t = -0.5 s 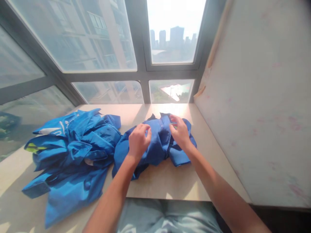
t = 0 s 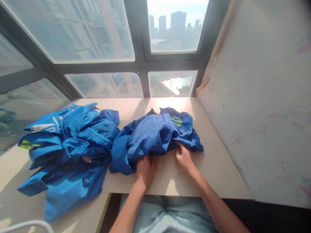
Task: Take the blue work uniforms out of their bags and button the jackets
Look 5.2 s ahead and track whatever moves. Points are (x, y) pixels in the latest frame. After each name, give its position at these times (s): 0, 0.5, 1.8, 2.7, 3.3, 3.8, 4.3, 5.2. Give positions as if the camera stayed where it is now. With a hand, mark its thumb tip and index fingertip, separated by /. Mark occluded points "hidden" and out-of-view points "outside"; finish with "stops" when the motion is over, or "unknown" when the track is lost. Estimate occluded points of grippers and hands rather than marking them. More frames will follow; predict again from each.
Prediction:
blue work jacket with yellow stripes: (155, 137) (153, 129) (157, 137) (164, 145) (162, 150) (162, 153) (164, 159) (163, 151)
left hand: (152, 157)/(148, 154) (157, 152)/(157, 146) (152, 154)/(155, 149) (167, 179)/(175, 171) (132, 196)/(143, 193) (166, 150)/(168, 144) (159, 150)/(160, 141) (161, 134)/(162, 133)
right hand: (176, 149)/(174, 140) (165, 140)/(166, 142) (168, 150)/(168, 151) (199, 154)/(197, 155) (177, 136)/(175, 140) (175, 141)/(175, 136) (172, 141)/(172, 139) (158, 114)/(158, 115)

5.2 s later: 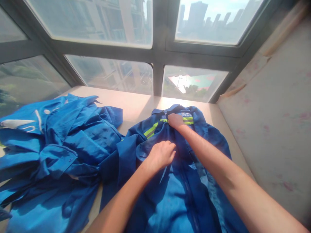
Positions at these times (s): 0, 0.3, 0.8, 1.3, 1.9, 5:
blue work jacket with yellow stripes: (173, 172) (172, 170) (173, 171) (172, 176) (164, 172) (38, 160)
left hand: (175, 151)/(175, 150) (166, 123)/(167, 121) (170, 112)/(168, 119) (152, 98)/(151, 105) (160, 129)/(159, 121) (33, 164)/(20, 151)
right hand: (170, 120)/(169, 120) (170, 118)/(169, 119) (170, 111)/(171, 114) (175, 141)/(173, 141) (215, 190)/(210, 192) (203, 188)/(199, 178)

